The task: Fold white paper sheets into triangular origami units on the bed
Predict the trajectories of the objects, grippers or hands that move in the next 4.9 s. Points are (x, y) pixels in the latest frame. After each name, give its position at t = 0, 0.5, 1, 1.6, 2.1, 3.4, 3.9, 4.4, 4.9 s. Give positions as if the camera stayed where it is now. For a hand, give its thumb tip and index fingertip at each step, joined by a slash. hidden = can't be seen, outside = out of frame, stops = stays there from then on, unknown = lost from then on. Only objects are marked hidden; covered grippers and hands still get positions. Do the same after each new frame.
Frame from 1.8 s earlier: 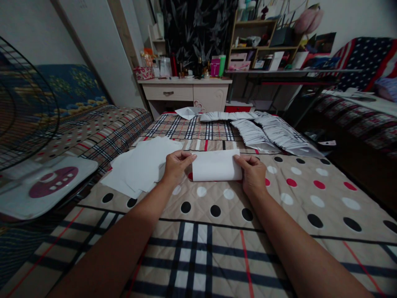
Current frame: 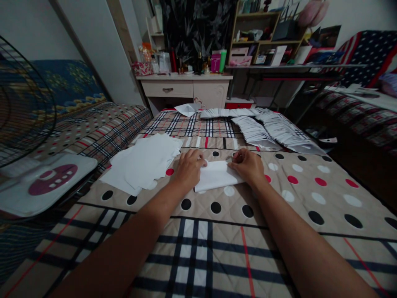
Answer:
white paper sheet: (217, 175) (219, 175) (222, 174) (217, 175) (213, 176) (210, 203) (197, 190) (201, 184) (224, 152)
left hand: (198, 167)/(206, 167) (208, 187)/(208, 166) (207, 176)/(208, 166) (207, 187)/(208, 167) (206, 168)/(203, 165) (225, 166)/(211, 170) (200, 149)/(190, 161) (187, 141)/(176, 157) (207, 162)/(220, 148)
right hand: (231, 164)/(235, 160) (231, 161)/(236, 158) (174, 188)/(191, 157) (227, 173)/(230, 158) (226, 172)/(234, 154) (212, 180)/(219, 191) (214, 179)/(223, 192) (224, 171)/(232, 186) (240, 160)/(237, 165)

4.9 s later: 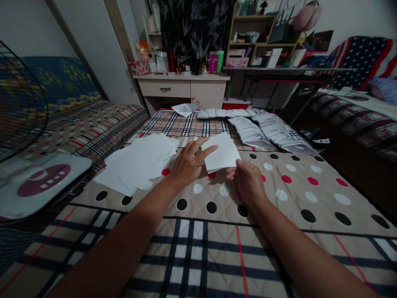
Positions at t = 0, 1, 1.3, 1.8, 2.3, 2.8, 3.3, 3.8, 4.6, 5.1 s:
white paper sheet: (220, 152) (213, 156) (214, 157) (214, 153) (212, 154) (213, 151) (217, 154) (211, 154) (213, 155) (214, 156)
left hand: (203, 162)/(216, 148) (197, 159)/(204, 156) (198, 159)/(204, 149) (198, 148)/(200, 160) (205, 155)/(205, 164) (208, 162)/(202, 166) (205, 153)/(202, 157) (216, 163)/(211, 168) (213, 161)/(209, 169) (214, 161)/(208, 171)
right hand: (235, 160)/(233, 165) (228, 165)/(223, 159) (230, 164)/(226, 158) (233, 161)/(231, 156) (233, 162)/(230, 156) (216, 173)/(221, 156) (243, 161)/(264, 146) (215, 175)/(214, 159) (214, 177)/(207, 170) (213, 178)/(206, 171)

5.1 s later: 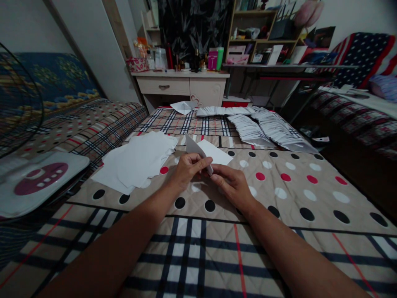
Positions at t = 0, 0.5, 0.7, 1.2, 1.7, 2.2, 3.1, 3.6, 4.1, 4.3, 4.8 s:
white paper sheet: (213, 154) (215, 154) (217, 155) (232, 141) (230, 144) (214, 153) (213, 151) (230, 151) (229, 157) (233, 154) (217, 162)
white paper sheet: hidden (195, 145) (197, 146) (132, 138) (146, 154) stops
left hand: (212, 159)/(206, 169) (213, 163)/(211, 167) (213, 165)/(212, 167) (153, 136)/(152, 141) (183, 144)/(183, 147) (206, 155)/(203, 149) (200, 151)/(194, 153) (223, 166)/(214, 167) (204, 153)/(204, 162) (204, 163)/(201, 140) (213, 174)/(215, 177)
right hand: (212, 176)/(205, 170) (216, 173)/(208, 169) (223, 166)/(218, 172) (248, 155)/(247, 161) (247, 155)/(247, 159) (236, 159)/(233, 165) (241, 153)/(241, 150) (223, 161)/(227, 171) (255, 150)/(253, 162) (256, 149)/(256, 163) (240, 155)/(243, 156)

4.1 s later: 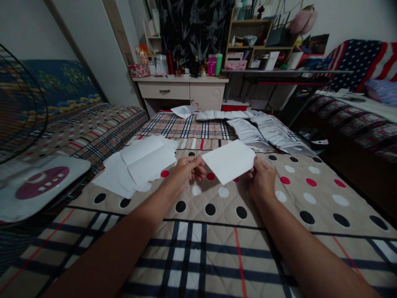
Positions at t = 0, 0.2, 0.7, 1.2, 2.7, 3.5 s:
white paper sheet: (229, 161) (232, 158) (217, 166) (211, 169) stops
left hand: (204, 157)/(204, 165) (204, 167)/(201, 145) (213, 178)/(215, 180) (209, 186)/(214, 187) (215, 181)/(211, 178) (208, 175)/(201, 181)
right hand: (254, 153)/(253, 166) (255, 153)/(255, 166) (240, 159)/(242, 160) (230, 166)/(230, 165) (226, 179)/(222, 178) (227, 176)/(222, 176)

